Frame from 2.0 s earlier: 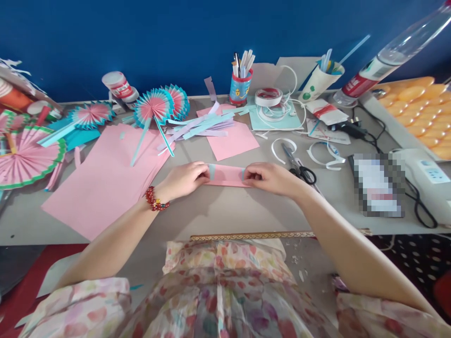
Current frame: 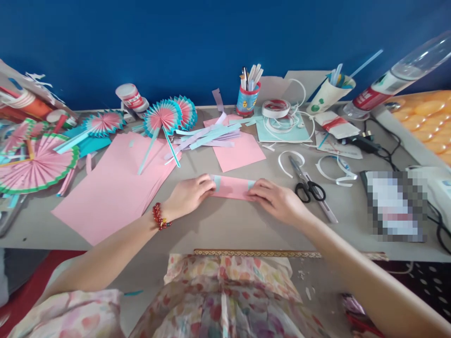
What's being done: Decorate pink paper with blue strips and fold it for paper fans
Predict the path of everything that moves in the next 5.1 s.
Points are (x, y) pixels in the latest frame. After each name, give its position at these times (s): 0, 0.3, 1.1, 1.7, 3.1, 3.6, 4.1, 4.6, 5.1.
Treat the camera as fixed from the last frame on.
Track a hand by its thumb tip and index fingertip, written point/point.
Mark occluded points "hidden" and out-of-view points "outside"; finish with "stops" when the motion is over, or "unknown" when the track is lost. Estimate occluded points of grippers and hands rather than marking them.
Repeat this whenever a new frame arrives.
pleated pink paper with blue strips: (233, 188) (235, 188) (235, 185) (235, 185) (254, 201) (237, 190) (232, 190) (229, 195) (231, 191)
left hand: (211, 190)/(213, 190) (214, 200)/(224, 194) (237, 244)/(240, 194) (220, 229)/(223, 193) (228, 211)/(245, 199) (217, 204)/(230, 199) (218, 200)/(224, 198) (214, 203)/(216, 205) (211, 192)/(210, 193)
right hand: (257, 195)/(249, 197) (256, 203)/(250, 201) (258, 209)/(248, 197) (261, 218)/(252, 199) (243, 211)/(236, 210) (263, 213)/(259, 195) (258, 204)/(249, 202) (255, 206)/(251, 207) (250, 195)/(252, 199)

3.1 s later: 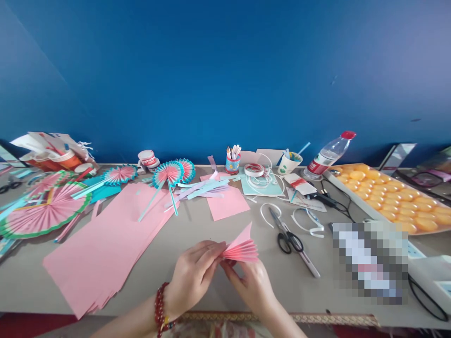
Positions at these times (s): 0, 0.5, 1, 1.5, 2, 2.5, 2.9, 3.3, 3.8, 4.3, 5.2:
pleated pink paper with blue strips: (238, 249) (224, 238) (221, 238) (220, 244) (221, 240) (220, 240) (220, 240) (218, 240) (217, 240) (218, 239) (214, 239)
left hand: (216, 259)/(230, 246) (208, 251)/(218, 246) (209, 249)/(214, 247) (206, 253)/(208, 255) (203, 240)/(202, 242) (204, 239)/(201, 241) (205, 240)/(202, 240) (202, 239)/(200, 240) (200, 237)/(198, 241) (198, 236)/(198, 240) (197, 237)/(188, 235)
right hand: (230, 260)/(225, 259) (246, 261)/(241, 243) (243, 253)/(236, 251) (242, 257)/(239, 258) (238, 244)/(240, 249) (237, 241)/(239, 244) (238, 244)/(238, 246) stops

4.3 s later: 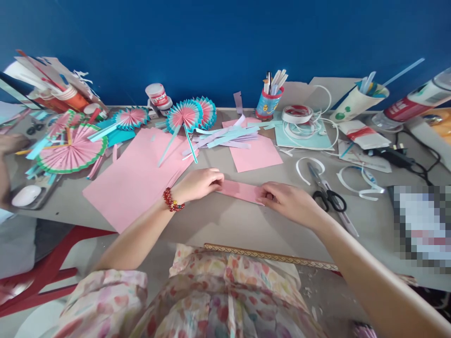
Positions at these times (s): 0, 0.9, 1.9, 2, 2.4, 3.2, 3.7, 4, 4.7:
pleated pink paper with blue strips: (241, 191) (237, 190) (240, 187) (239, 189) (241, 188) (241, 181) (247, 187) (242, 201) (244, 201)
left hand: (220, 185)/(220, 189) (218, 186)/(209, 184) (212, 223)/(225, 193) (211, 222)/(224, 193) (216, 204)/(227, 188) (246, 188)/(243, 190) (230, 206)/(236, 195) (224, 200)/(228, 200) (225, 203)/(223, 205)
right hand: (262, 197)/(264, 198) (262, 198)/(263, 200) (278, 214)/(256, 205) (279, 213)/(257, 205) (269, 204)/(256, 201) (248, 204)/(254, 181) (267, 204)/(252, 191) (260, 210)/(249, 205) (270, 210)/(263, 211)

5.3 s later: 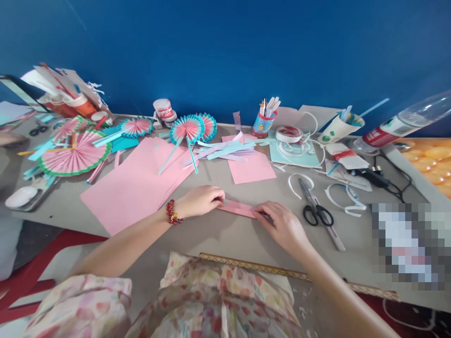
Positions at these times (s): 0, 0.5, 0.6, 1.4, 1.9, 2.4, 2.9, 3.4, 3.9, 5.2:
left hand: (220, 202)/(220, 206) (219, 201)/(219, 205) (219, 202)/(220, 205) (222, 202)/(218, 206) (224, 202)/(219, 205) (224, 202)/(219, 205) (224, 203)/(219, 204) (223, 203)/(219, 204) (223, 202)/(219, 204) (221, 208)/(234, 208)
right hand: (256, 212)/(257, 216) (257, 212)/(258, 215) (257, 212)/(258, 215) (259, 212)/(260, 214) (261, 211)/(262, 214) (265, 211)/(264, 214) (265, 212)/(265, 215) (266, 212)/(264, 214) (263, 211)/(263, 214) (266, 217)/(255, 214)

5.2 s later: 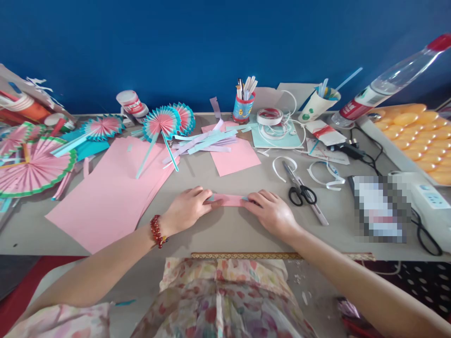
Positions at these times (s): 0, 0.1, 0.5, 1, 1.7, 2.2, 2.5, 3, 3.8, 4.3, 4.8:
pleated pink paper with blue strips: (229, 200) (229, 201) (236, 202) (234, 201) (227, 198) (229, 204) (228, 215) (229, 204) (228, 212) stops
left hand: (207, 205)/(221, 203) (207, 206)/(222, 202) (237, 236)/(241, 204) (224, 242)/(231, 205) (191, 191)/(198, 180) (208, 206)/(201, 179) (222, 225)/(227, 212) (221, 208)/(225, 208) (209, 212)/(210, 215) (213, 203)/(212, 207) (213, 202)/(211, 207)
right hand: (253, 207)/(243, 205) (256, 210)/(243, 205) (257, 216)/(242, 206) (274, 217)/(253, 208) (255, 209)/(247, 204) (245, 216)/(248, 194) (236, 215)/(232, 219) (246, 213)/(236, 210) (248, 216)/(244, 218) (244, 208)/(246, 212) (246, 209)/(247, 213)

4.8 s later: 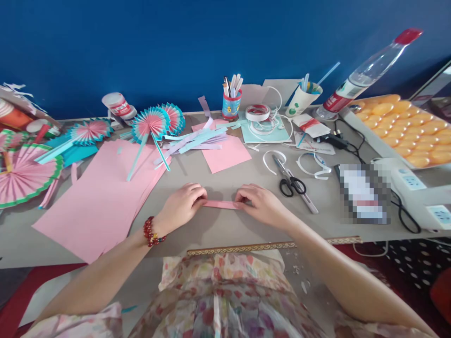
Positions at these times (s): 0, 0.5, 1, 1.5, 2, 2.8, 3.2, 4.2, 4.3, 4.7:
pleated pink paper with blue strips: (221, 204) (221, 204) (214, 203) (215, 203) (215, 203) (216, 204) (214, 202) (218, 204) (218, 204) (209, 192)
left hand: (207, 198)/(204, 203) (206, 198)/(205, 202) (192, 198)/(194, 202) (191, 196)/(192, 200) (192, 196)/(192, 201) (189, 207)/(211, 202) (178, 211)/(195, 199) (195, 202)/(198, 205) (193, 201)/(198, 204) (194, 188)/(196, 179)
right hand: (240, 202)/(240, 206) (237, 202)/(240, 205) (236, 203)/(240, 205) (235, 203)/(240, 206) (236, 204)/(240, 206) (244, 210)/(225, 206) (244, 208)/(230, 208) (229, 207)/(222, 198) (229, 207)/(221, 194) (233, 196)/(232, 202)

